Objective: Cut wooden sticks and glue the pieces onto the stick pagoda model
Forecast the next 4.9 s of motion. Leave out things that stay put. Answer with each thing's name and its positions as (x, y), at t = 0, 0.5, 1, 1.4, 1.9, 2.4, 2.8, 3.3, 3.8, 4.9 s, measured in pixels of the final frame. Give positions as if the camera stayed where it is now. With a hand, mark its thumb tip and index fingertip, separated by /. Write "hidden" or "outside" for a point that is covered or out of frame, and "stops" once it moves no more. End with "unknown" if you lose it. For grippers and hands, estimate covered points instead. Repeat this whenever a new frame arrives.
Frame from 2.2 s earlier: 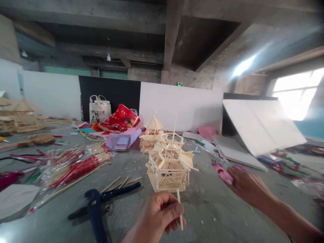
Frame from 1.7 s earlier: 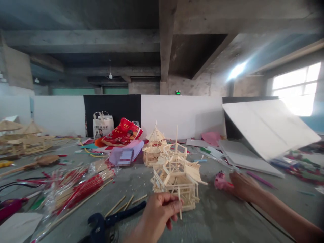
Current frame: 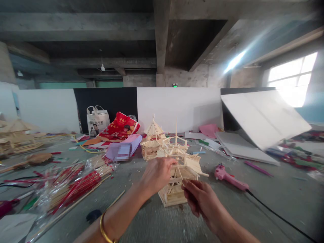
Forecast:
right hand: (184, 180)/(186, 193) (183, 179)/(185, 192) (184, 180)/(184, 190) (185, 180)/(181, 189) (182, 182)/(182, 191) (180, 183)/(183, 193) (181, 182)/(183, 193) (181, 183)/(182, 192) (184, 181)/(180, 189) (188, 182)/(183, 193)

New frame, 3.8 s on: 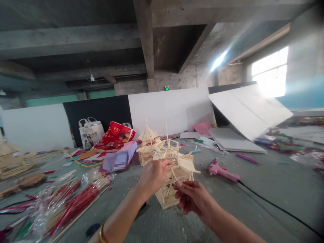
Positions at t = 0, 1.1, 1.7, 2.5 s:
left hand: (167, 165)/(173, 163) (147, 169)/(152, 167) (145, 177)/(149, 176) (140, 194)/(139, 195)
right hand: (177, 182)/(175, 190) (181, 182)/(178, 193) (177, 184)/(177, 192) (171, 223)/(175, 229)

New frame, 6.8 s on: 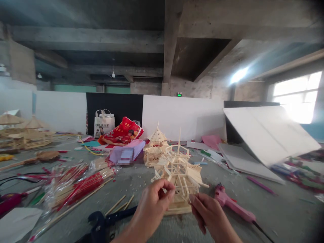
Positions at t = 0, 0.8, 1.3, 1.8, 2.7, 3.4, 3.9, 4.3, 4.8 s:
short wooden stick: (187, 190) (182, 184) (182, 184) (182, 183) (182, 183) (182, 184) (182, 184) (185, 185) (186, 180)
left hand: (175, 191)/(175, 192) (170, 175)/(177, 175) (171, 176)/(179, 175) (172, 175)/(178, 176) (175, 175)/(182, 174) (175, 176)/(183, 175) (175, 175)/(182, 174) (177, 192)/(189, 182) (178, 199)/(186, 183)
right hand: (190, 194)/(193, 211) (186, 188)/(190, 200) (186, 188)/(190, 200) (185, 188)/(190, 200) (185, 188)/(186, 198) (185, 188)/(185, 198) (186, 187)/(184, 198) (188, 190)/(184, 199) (185, 191)/(181, 201)

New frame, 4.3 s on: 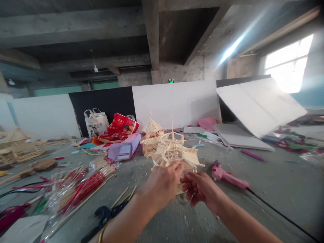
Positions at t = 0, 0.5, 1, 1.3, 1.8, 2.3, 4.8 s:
left hand: (174, 177)/(185, 166) (176, 183)/(182, 167) (176, 181)/(183, 167) (175, 181)/(182, 167) (174, 180)/(183, 167) (131, 175)/(138, 173) unknown

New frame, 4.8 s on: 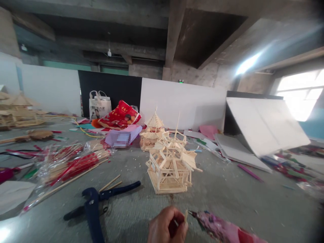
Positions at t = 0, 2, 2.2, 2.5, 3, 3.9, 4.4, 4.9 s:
short wooden stick: hidden (175, 213) (171, 210) (173, 210) (173, 199) (177, 169) (174, 166) (174, 166)

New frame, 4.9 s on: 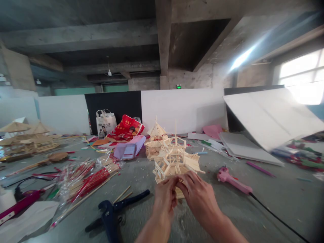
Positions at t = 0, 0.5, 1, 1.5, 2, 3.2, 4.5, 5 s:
right hand: (179, 182)/(178, 180) (180, 180)/(179, 182) (180, 179)/(179, 181) (180, 180)/(179, 181) (180, 179)/(179, 181) (185, 186)/(181, 180) (187, 179)/(189, 191) (187, 179)/(188, 191)

